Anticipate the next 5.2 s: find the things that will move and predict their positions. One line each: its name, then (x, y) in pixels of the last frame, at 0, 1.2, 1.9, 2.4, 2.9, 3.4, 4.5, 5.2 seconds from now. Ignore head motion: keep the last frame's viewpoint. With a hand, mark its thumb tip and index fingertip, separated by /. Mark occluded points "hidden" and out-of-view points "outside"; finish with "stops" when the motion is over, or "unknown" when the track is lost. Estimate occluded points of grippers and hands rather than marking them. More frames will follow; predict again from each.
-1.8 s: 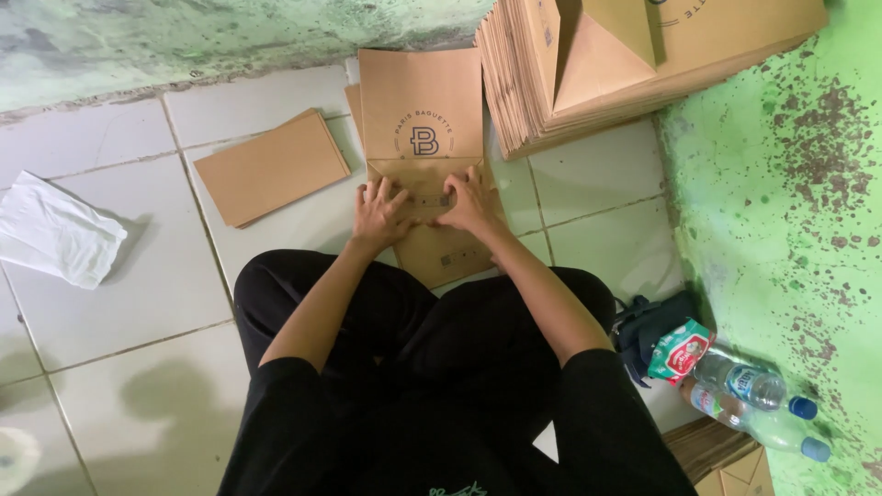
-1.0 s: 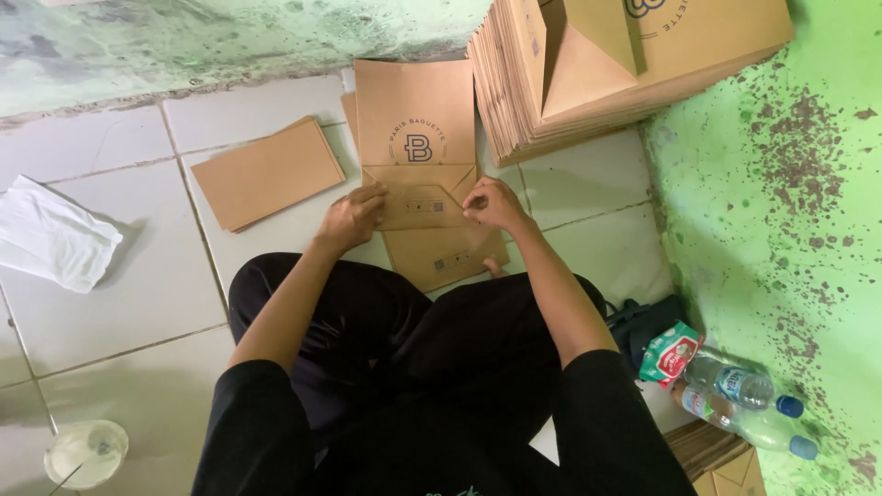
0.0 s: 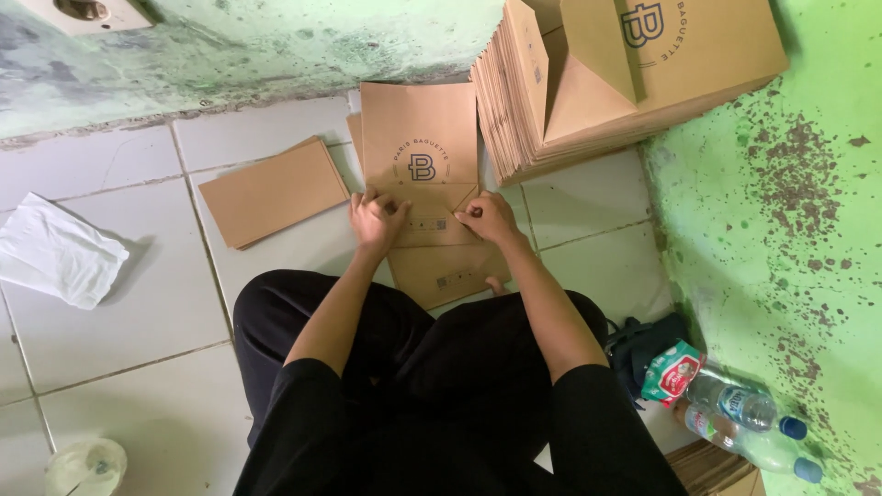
brown Paris Baguette paper bag: (422, 167) (419, 216) (419, 223) (427, 230) (441, 224) (441, 224) (434, 226) (435, 232)
rectangular brown cardboard insert: (273, 193) (273, 193) (273, 193) (273, 193) (273, 193) (265, 196) (403, 232) (442, 226)
left hand: (408, 207)/(393, 209) (380, 233)/(390, 217) (384, 232)/(385, 216) (362, 240)/(373, 215) (243, 235)/(210, 215) (249, 233)/(217, 215) (360, 235)/(345, 235) (412, 238)/(405, 227)
right hand: (458, 217)/(469, 219) (482, 224)/(456, 201) (472, 229)/(474, 224) (493, 227)/(489, 213) (352, 222)/(345, 190) (318, 194)/(337, 173) (470, 212)/(502, 191) (479, 205)/(482, 196)

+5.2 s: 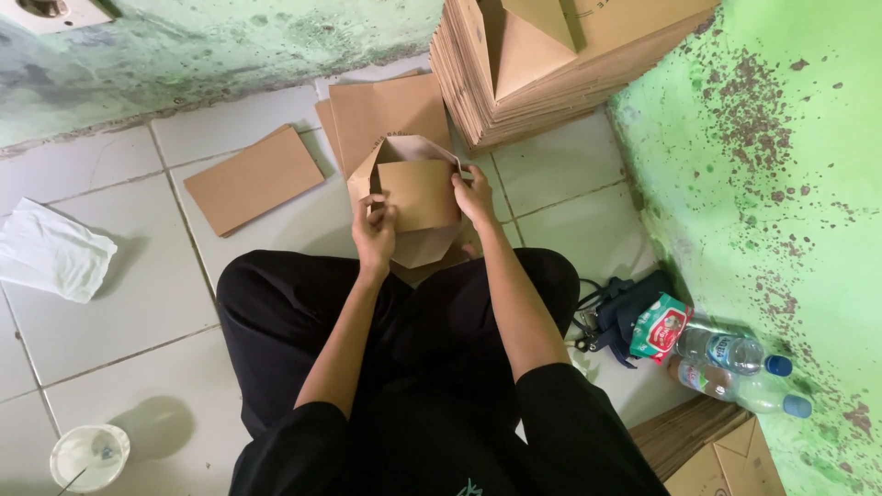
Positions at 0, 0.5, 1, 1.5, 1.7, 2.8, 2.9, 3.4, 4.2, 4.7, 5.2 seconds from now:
brown Paris Baguette paper bag: (411, 200) (416, 202) (422, 220) (422, 220) (412, 203) (411, 192) (410, 192) (407, 187) (399, 148) (388, 145) (386, 140)
rectangular brown cardboard insert: (418, 194) (409, 201) (399, 212) (384, 208) (406, 204) (422, 199) (422, 198) (412, 198) (409, 190) hidden hidden
left hand: (389, 208)/(382, 198) (379, 206)/(385, 209) (340, 220)/(347, 231) (356, 217)/(327, 198) (377, 214)/(352, 198) (435, 207)/(396, 188) (418, 207)/(391, 191) (385, 197)/(390, 177) (387, 206)/(389, 192) (412, 245)/(399, 200) (409, 228)/(395, 189)
right hand: (454, 173)/(458, 166) (469, 140)/(464, 141) (447, 178)/(470, 156) (470, 147)/(487, 150) (433, 168)/(457, 164) (454, 152)/(462, 166) (448, 154)/(459, 164) (438, 181)/(438, 172) (436, 211)/(428, 180) (437, 222)/(410, 178) (434, 211)/(412, 182)

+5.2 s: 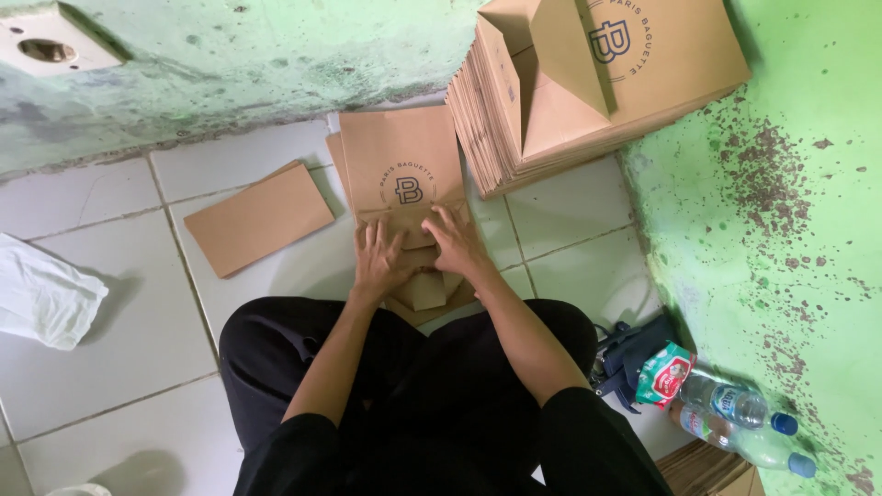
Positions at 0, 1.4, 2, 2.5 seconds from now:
brown Paris Baguette paper bag: (407, 200) (407, 192) (407, 190) (395, 219)
left hand: (416, 272)/(404, 233) (391, 264)/(389, 236) (397, 256)/(400, 241) (392, 251)/(391, 252)
right hand: (445, 258)/(423, 230) (444, 238)/(447, 218) (436, 239)/(463, 207) (459, 262)/(447, 210)

